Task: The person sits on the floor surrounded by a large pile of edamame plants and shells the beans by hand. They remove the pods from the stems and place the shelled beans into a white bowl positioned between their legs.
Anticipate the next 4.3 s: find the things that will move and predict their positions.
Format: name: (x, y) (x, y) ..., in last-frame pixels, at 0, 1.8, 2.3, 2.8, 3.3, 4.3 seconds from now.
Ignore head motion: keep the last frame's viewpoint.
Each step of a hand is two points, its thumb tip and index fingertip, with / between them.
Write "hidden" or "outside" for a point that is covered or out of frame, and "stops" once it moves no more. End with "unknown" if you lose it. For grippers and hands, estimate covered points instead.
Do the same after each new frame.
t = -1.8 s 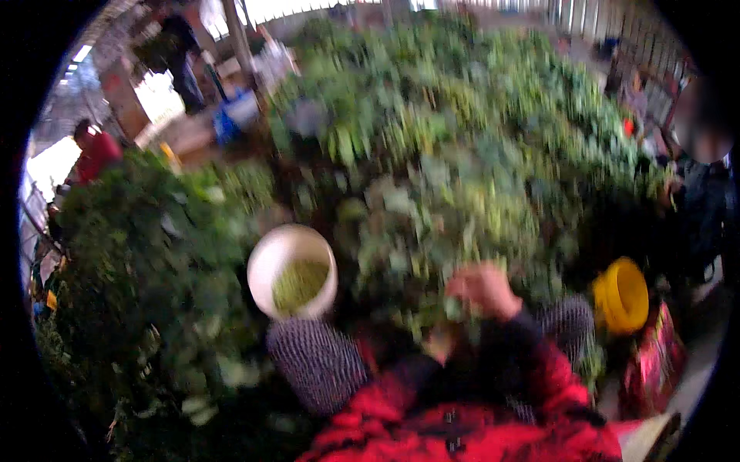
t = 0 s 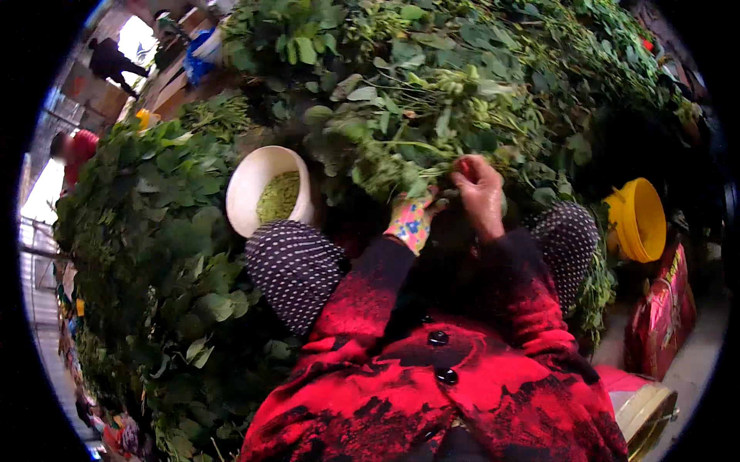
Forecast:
thin edamame stem with few leaves: (414, 156) (419, 168) (404, 187) (407, 183) (415, 181) (435, 182)
left hand: (430, 185)/(431, 174) (425, 197)/(431, 207) (440, 194)/(446, 193) (453, 187)/(458, 188) stops
right hand: (453, 173)/(457, 165) (464, 190)/(464, 186) (451, 199)/(451, 195) (462, 205)/(465, 198) (474, 209)/(476, 202) (461, 221)/(458, 223)

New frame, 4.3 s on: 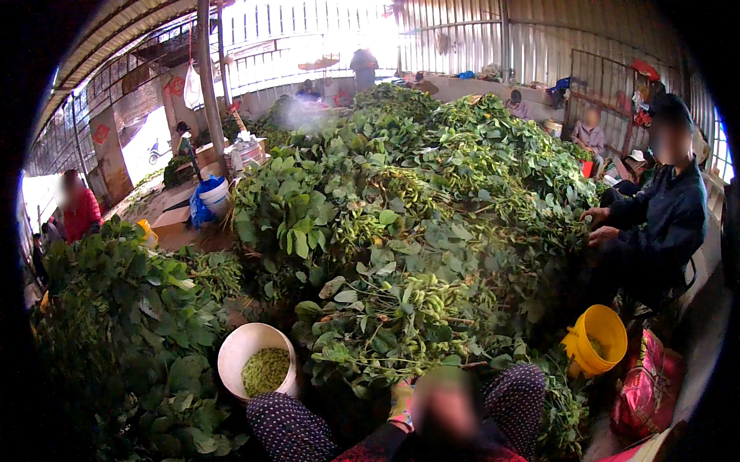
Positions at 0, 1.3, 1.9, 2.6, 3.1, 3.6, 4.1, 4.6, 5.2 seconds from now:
thin edamame stem with few leaves: (402, 368) (416, 371) (399, 373) (402, 382) (391, 384) (399, 381) (410, 380) (408, 384) (392, 379)
left hand: (417, 371)/(423, 371) (423, 382)/(433, 378) (426, 368)/(429, 371) (416, 382)/(420, 385) (417, 383)/(419, 381) (421, 383)/(421, 386) (418, 381)/(423, 383) (415, 389)/(420, 391) (415, 393)/(421, 385)
right hand: (427, 397)/(425, 400) (445, 377)/(444, 383) (444, 383)/(442, 373) (441, 383)/(441, 373) (441, 390)/(440, 380) (439, 389)/(442, 384) (438, 368)/(448, 367) (438, 373)/(443, 369) (447, 365)/(442, 362)

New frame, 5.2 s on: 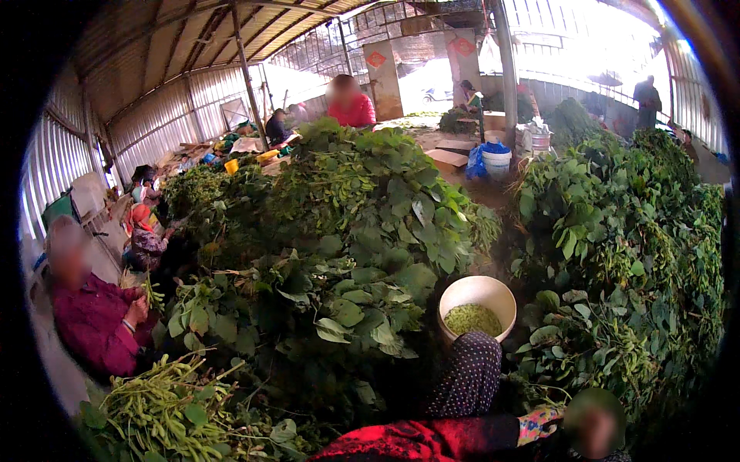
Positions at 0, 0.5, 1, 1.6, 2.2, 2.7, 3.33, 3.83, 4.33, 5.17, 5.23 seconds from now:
thin edamame stem with few leaves: (550, 400) (557, 389) (552, 386) (563, 399) (577, 400) (580, 390) (582, 391) (585, 389) (482, 322) hidden hidden
left hand: (557, 422)/(564, 420) (559, 403)/(564, 398) (558, 402)/(562, 396) (574, 405)/(580, 414) (575, 406)/(582, 411) (572, 400)/(580, 403) (562, 395)/(570, 394) (552, 391)/(558, 387) (495, 341)/(500, 328) (458, 286)/(453, 278) (469, 279)/(466, 270)
right hand: (587, 421)/(586, 416) (593, 396)/(590, 400) (579, 399)/(581, 388) (590, 403)/(588, 409) (612, 403)/(595, 405) (615, 399)/(600, 395) (606, 403)/(604, 394) (624, 393)/(615, 388) (660, 389)/(663, 381) unknown

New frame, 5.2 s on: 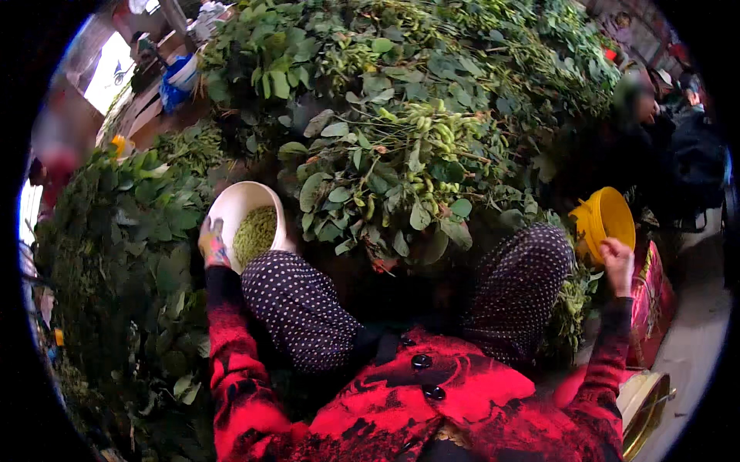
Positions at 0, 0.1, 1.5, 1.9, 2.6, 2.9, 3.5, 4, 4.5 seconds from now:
leafy edamame stalk with many pods: (414, 125) (414, 125) (387, 44) (391, 160) (402, 171) (396, 172) (387, 166) (387, 177) (373, 169)
left hand: (215, 227)/(207, 224) (210, 217)/(204, 211) (442, 244)/(453, 236) (445, 237)/(456, 237) (421, 193)/(426, 202) (419, 199)/(419, 209) (415, 200)/(415, 205) (409, 208)/(409, 213) (388, 200)/(397, 199)
right hand: (596, 254)/(597, 251) (606, 231)/(605, 228) (431, 44)/(433, 42) (442, 186)/(441, 174) (464, 212)/(459, 193) (466, 188)/(473, 182) (452, 193)/(458, 205) (447, 193)/(458, 194) (435, 173)/(442, 172)

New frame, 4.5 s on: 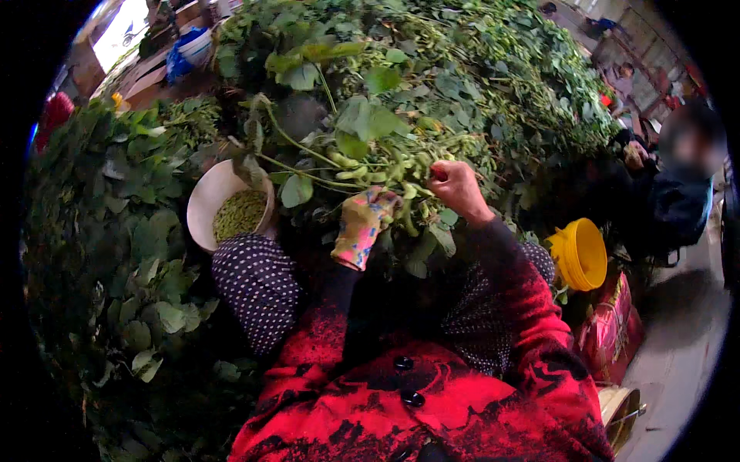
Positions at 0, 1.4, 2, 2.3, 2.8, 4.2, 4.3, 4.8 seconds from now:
leafy edamame stalk with many pods: (379, 164) (361, 156) (402, 156) (414, 151) (406, 146) (386, 129) (387, 139) (399, 144)
left hand: (392, 194)/(400, 195) (410, 177)/(408, 180) (377, 161)/(391, 175) (389, 150)/(403, 163) (397, 154)/(404, 169) (359, 135)/(367, 142) (363, 150)/(374, 163) (374, 151)/(376, 151)
right hand: (439, 178)/(446, 178) (428, 143)/(440, 146) (474, 153)/(472, 157) (446, 183)/(442, 178) (436, 165)/(442, 177) (451, 189)/(454, 197) (444, 198)/(447, 205) (467, 222)/(468, 219)

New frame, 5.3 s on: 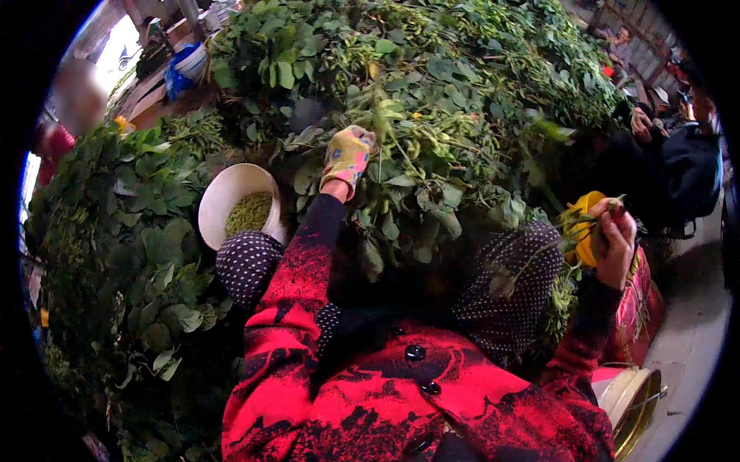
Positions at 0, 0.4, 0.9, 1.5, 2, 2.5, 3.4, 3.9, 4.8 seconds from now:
small leafy edamame branch: (569, 222) (404, 225) (410, 206) (414, 182) (411, 194) (386, 203) (403, 198) (403, 199) (414, 203)
left hand: (376, 136)/(377, 135) (384, 128)/(374, 125) (368, 160)/(375, 157) (426, 191)/(427, 196) (416, 216)/(417, 210) (413, 223)/(413, 228) (415, 197)/(417, 201) (421, 199)/(419, 204) (425, 205)/(429, 207)
right hand: (608, 216)/(603, 216) (481, 172)/(478, 174) (446, 177)/(449, 178) (465, 177)/(463, 171) (444, 209)/(447, 202) (445, 204)/(449, 199) (427, 229)/(421, 219) (429, 232)/(419, 218) (435, 231)/(427, 229)

